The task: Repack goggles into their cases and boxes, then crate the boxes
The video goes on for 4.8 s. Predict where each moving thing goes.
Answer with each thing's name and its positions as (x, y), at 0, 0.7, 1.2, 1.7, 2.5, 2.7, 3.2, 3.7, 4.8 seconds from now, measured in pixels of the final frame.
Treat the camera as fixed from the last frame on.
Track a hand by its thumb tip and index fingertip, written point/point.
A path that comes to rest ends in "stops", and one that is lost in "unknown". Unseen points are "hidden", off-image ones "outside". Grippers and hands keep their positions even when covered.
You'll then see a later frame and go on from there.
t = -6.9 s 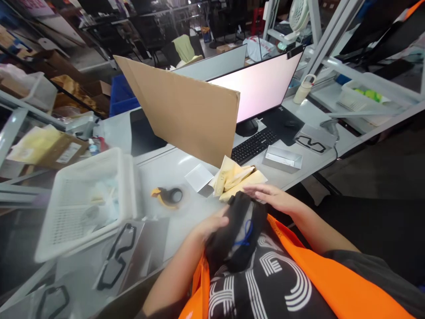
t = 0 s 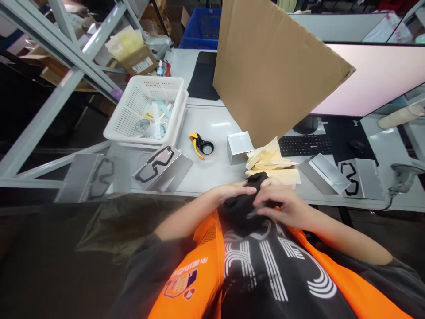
black zippered goggle case: (244, 202) (264, 212) (263, 204) (233, 189) (202, 195) (208, 197) (228, 201) (236, 201) (283, 203)
left hand: (255, 191)/(260, 190) (267, 225)/(273, 192) (255, 211)/(260, 186) unknown
right hand: (259, 208)/(257, 204) (287, 198)/(289, 200) (271, 221)/(285, 231) (231, 162)/(247, 176) (209, 206)/(226, 210) (216, 206)/(229, 212) (241, 208)/(252, 217) (254, 193)/(263, 205) (319, 221)/(296, 221)

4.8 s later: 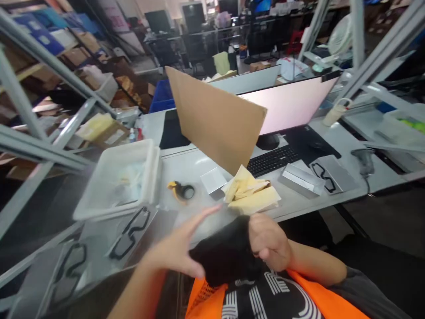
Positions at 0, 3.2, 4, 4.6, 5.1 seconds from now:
black zippered goggle case: (226, 252) (286, 196) stops
silver slide-out goggle box: (214, 183) (171, 266) (201, 257) (218, 240) (207, 238)
left hand: (201, 281)/(214, 212) (160, 314)/(160, 259) (173, 291)/(169, 241) (192, 260)/(193, 226) (185, 254)/(184, 228)
right hand: (265, 257)/(257, 259) (187, 244)/(206, 242) (249, 234)/(262, 243) (264, 233)/(270, 241) (245, 228)/(251, 232)

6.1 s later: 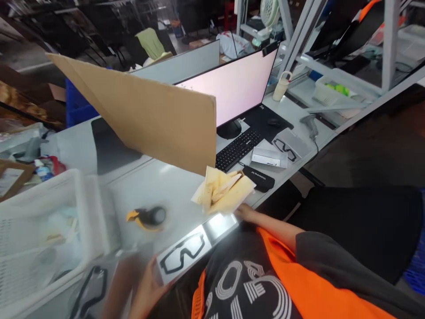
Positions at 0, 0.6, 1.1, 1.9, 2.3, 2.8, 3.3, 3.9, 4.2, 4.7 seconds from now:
black zippered goggle case: (259, 179) (259, 179) (259, 179) (259, 179) (259, 179) (259, 179) (259, 179) (261, 178) (262, 178) (294, 186)
silver slide-out goggle box: (191, 248) (193, 245) (196, 245) (199, 242) (197, 251) (197, 253) (202, 249) (205, 246) stops
small gray packet: hidden hidden hidden (272, 147) (230, 220) (222, 225) stops
left hand: (173, 276)/(161, 253) (201, 249)/(206, 226) (205, 256)/(207, 234) (207, 254)/(203, 230) (209, 253)/(201, 229) (203, 266)/(191, 238) (192, 273)/(175, 254) stops

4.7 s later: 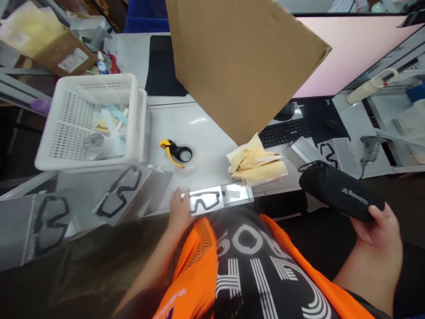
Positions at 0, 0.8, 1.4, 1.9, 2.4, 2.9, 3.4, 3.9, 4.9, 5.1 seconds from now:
black zippered goggle case: (342, 192) (238, 198) (234, 196) (233, 194) (235, 195) (234, 196) (231, 196) stops
right hand: (355, 201)/(357, 191) (245, 199)/(255, 186) (246, 198)/(248, 185) (238, 199)/(251, 181) (239, 200)/(251, 182) (242, 200)/(255, 189) (238, 199)/(244, 189) (236, 199)/(245, 189) (236, 198)/(247, 194) (239, 191)/(246, 193)

